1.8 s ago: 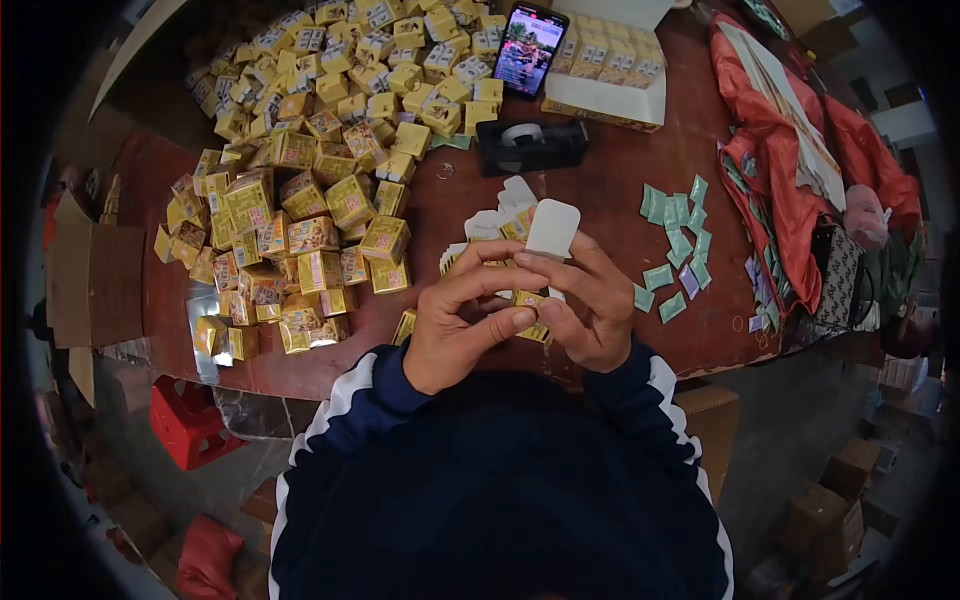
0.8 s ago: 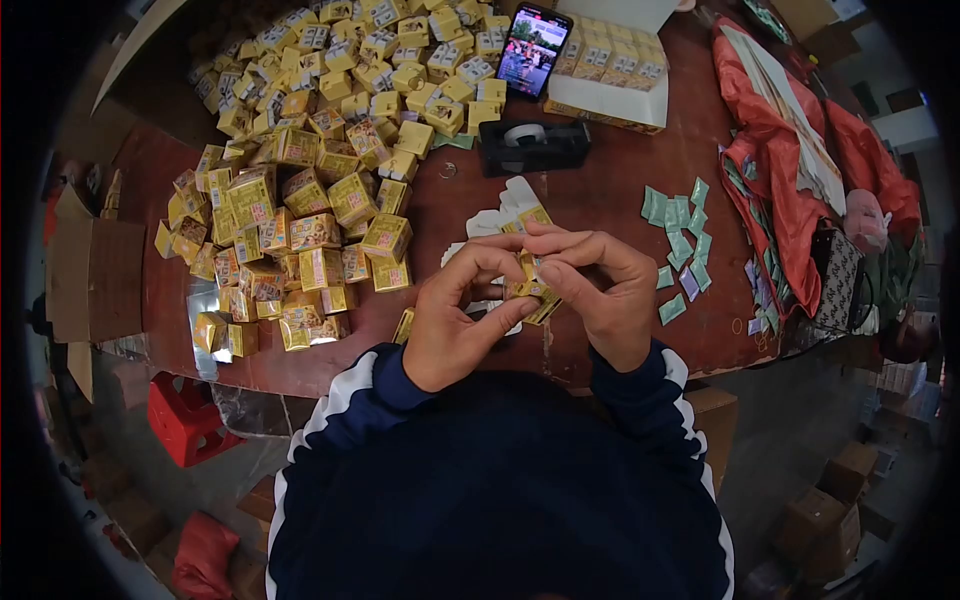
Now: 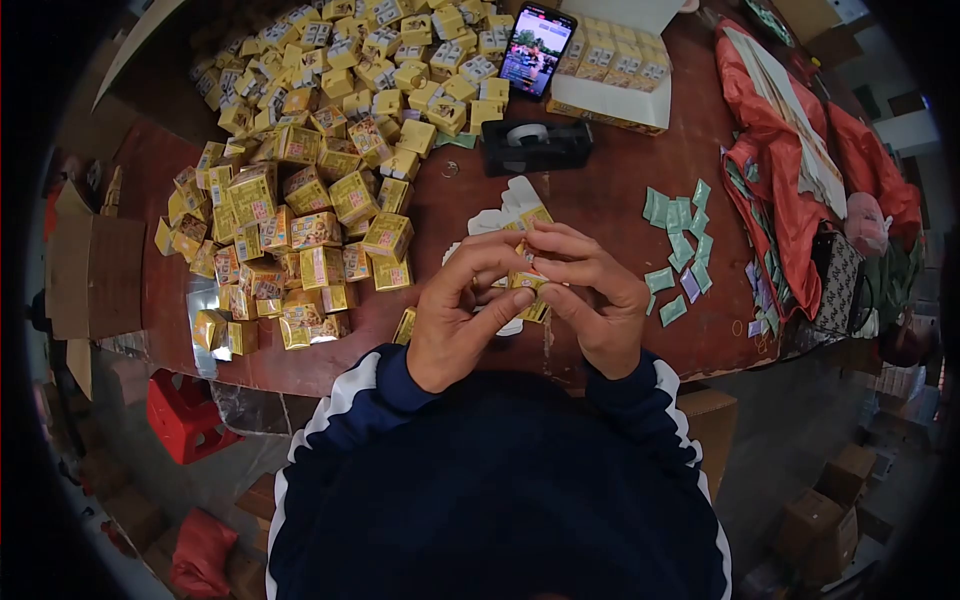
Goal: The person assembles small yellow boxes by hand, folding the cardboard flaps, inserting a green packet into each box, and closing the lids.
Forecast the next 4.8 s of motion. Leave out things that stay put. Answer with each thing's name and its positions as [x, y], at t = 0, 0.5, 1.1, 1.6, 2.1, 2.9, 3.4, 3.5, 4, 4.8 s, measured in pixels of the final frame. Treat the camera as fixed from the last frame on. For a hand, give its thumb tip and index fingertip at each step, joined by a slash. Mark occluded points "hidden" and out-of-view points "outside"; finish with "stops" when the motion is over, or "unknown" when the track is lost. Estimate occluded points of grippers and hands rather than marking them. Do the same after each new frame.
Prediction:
small yellow cardboard box: [531, 282] [531, 272] [523, 297] [521, 285] [507, 279] [507, 285] [524, 268] [526, 271] [523, 272] [471, 276]
left hand: [525, 298]/[525, 262] [530, 311]/[533, 275] [520, 291]/[548, 248] [533, 297]/[536, 236] [524, 294]/[513, 237] [524, 289]/[521, 248] [517, 278]/[503, 231] [519, 275]/[506, 232] [515, 276]/[505, 236] [472, 304]/[456, 241]
right hand: [547, 288]/[539, 266] [539, 304]/[536, 289] [559, 328]/[556, 276] [533, 310]/[538, 261] [535, 300]/[541, 266] [535, 288]/[537, 258] [537, 291]/[553, 224] [538, 288]/[552, 227] [533, 289]/[540, 233] [499, 314]/[513, 224]

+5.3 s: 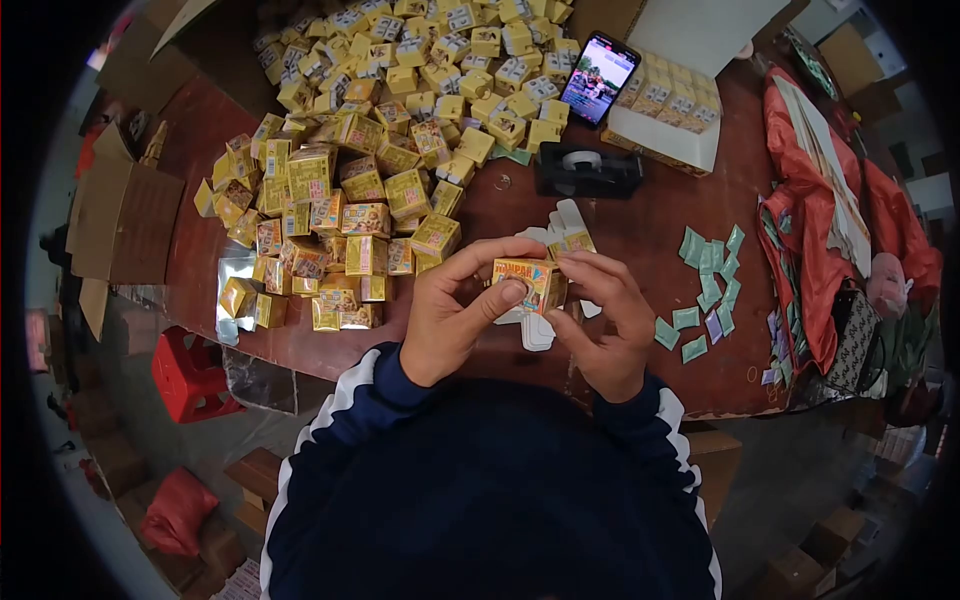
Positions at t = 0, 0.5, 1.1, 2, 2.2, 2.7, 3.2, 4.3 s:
small yellow cardboard box: [526, 285] [519, 292] [532, 277] [504, 259] [511, 257] [515, 260] [518, 265] [459, 220]
left hand: [524, 290]/[534, 242] [534, 306]/[541, 256] [519, 308]/[512, 221] [448, 229]/[497, 232] [452, 243]/[488, 228] [488, 265]/[491, 230] [502, 283]/[502, 232] [446, 245]/[429, 198]
right hand: [546, 313]/[564, 261] [543, 315]/[551, 274] [548, 335]/[573, 261] [525, 288]/[535, 224] [530, 277]/[540, 217] [536, 276]/[547, 230] [527, 289]/[540, 234] [583, 256]/[590, 212]

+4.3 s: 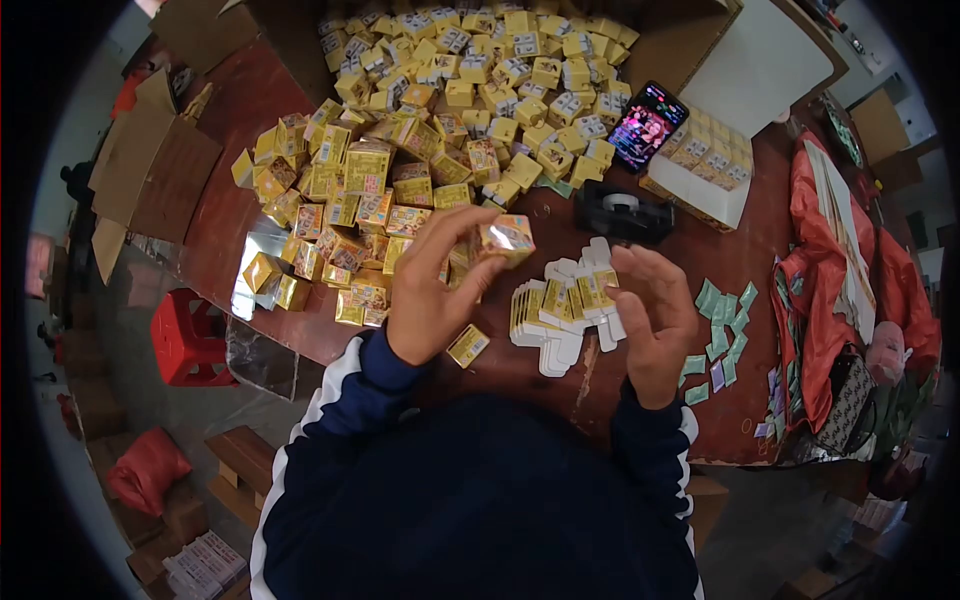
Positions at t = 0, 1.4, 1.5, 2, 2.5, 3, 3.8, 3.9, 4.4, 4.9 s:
small yellow cardboard box: [504, 240] [471, 160] stops
small yellow cardboard box: [561, 300] [610, 293] [593, 297] [582, 321] [571, 359] [571, 365] [590, 328] [584, 307] [603, 312] [582, 337]
left hand: [495, 261]/[489, 215] [597, 328]/[589, 272] [601, 334]/[601, 290] [591, 366]/[609, 322] [576, 391]/[591, 350] [590, 395]/[598, 352] [582, 353]/[588, 314] [581, 330]/[585, 292] [586, 342]/[598, 281] [573, 345]/[588, 318]
right hand: [620, 292]/[632, 253] [615, 333]/[646, 299] [598, 340]/[631, 304] [595, 358]/[628, 301] [596, 388]/[611, 348] [584, 417]/[583, 321] [626, 351]/[658, 276] [663, 321]/[690, 265] [606, 337]/[625, 285] [591, 347]/[593, 321]

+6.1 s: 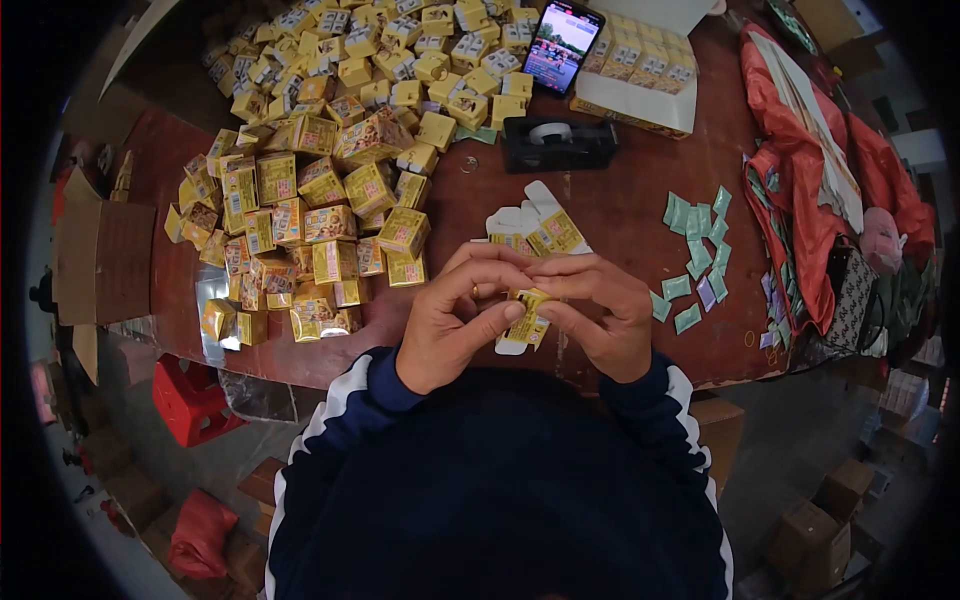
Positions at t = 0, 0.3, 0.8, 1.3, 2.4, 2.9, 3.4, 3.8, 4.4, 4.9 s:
small yellow cardboard box: [526, 310] [529, 310] [547, 261] [525, 281] [548, 280] [550, 295] [546, 306] [542, 301] [540, 305] [465, 200]
small green packet: [658, 306] [658, 306] [658, 306] [652, 305] [545, 277] hidden hidden hidden hidden hidden
left hand: [517, 310]/[529, 282] [521, 314]/[531, 298] [534, 305]/[530, 226] [516, 309]/[520, 227] [529, 322]/[527, 247] [536, 333]/[553, 302] [537, 321]/[530, 271] [535, 316]/[527, 269] [534, 315]/[543, 284] [464, 222]/[473, 197]
right hand: [541, 303]/[539, 288] [543, 311]/[542, 291] [593, 267]/[553, 239] [655, 312]/[659, 291] [592, 290]/[595, 239] [546, 329]/[547, 261] [547, 319]/[545, 284] [548, 304]/[542, 272] [548, 305]/[542, 280] [612, 263]/[611, 225]

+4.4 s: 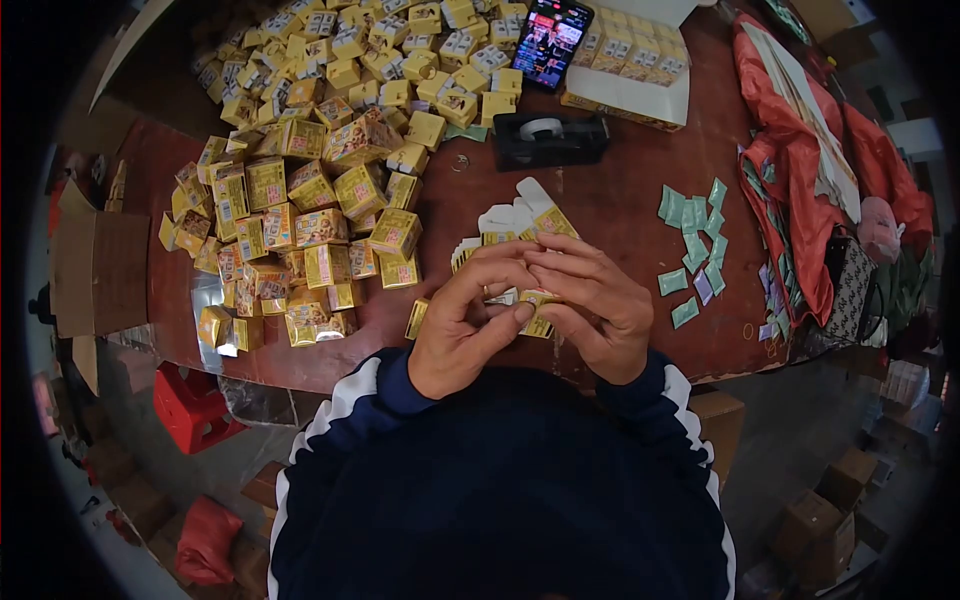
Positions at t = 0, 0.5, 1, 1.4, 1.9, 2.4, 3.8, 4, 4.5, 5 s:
small yellow cardboard box: [533, 304] [457, 199] [439, 187] stops
small yellow cardboard box: [549, 223] [549, 223] [549, 235] [555, 233] [535, 247] [528, 306] [539, 290] [535, 294] [535, 296] [529, 290]
left hand: [526, 314]/[534, 284] [455, 222]/[463, 196] [505, 280]/[510, 242] [546, 290]/[522, 225] [533, 312]/[522, 209] [519, 360]/[541, 257] [530, 309]/[525, 260] [528, 310]/[528, 257] [531, 314]/[539, 255] [527, 304]/[537, 267]
right hand: [541, 304]/[534, 279] [605, 259]/[604, 221] [578, 261]/[586, 229] [599, 256]/[601, 251] [557, 296]/[568, 226] [555, 343]/[559, 307] [562, 288]/[557, 263] [548, 299]/[551, 274] [553, 278]/[553, 265] [546, 293]/[550, 278]

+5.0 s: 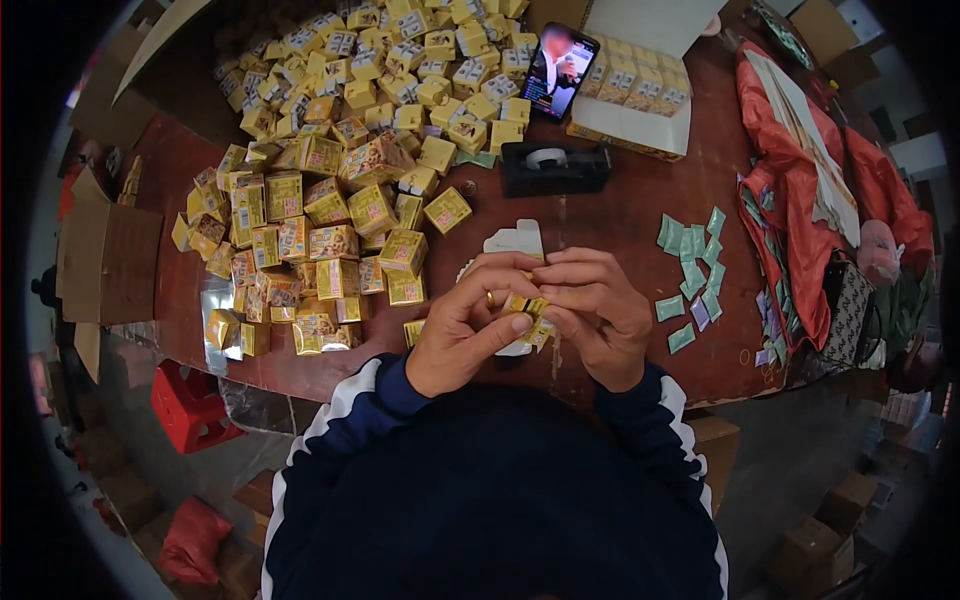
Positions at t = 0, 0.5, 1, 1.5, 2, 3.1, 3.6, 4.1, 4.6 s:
small yellow cardboard box: [528, 310] [558, 301] [521, 285] [522, 275] [539, 296] [533, 307] [523, 297] [525, 299] [528, 304]
small green packet: [687, 242] [687, 242] [689, 240] [693, 243] [553, 293] hidden hidden hidden hidden
left hand: [526, 323]/[536, 289] [532, 334]/[487, 193] [525, 323]/[521, 247] [518, 312]/[506, 247] [543, 336]/[541, 262] [533, 333]/[524, 273] [529, 319]/[511, 242] [530, 320]/[518, 258] [533, 321]/[534, 296]
right hand: [544, 313]/[548, 299] [571, 331]/[573, 277] [682, 243]/[690, 214] [684, 242]/[687, 226] [570, 299]/[575, 288] [549, 311]/[531, 281] [533, 309]/[529, 277] [546, 298]/[530, 273] [542, 307]/[535, 286]

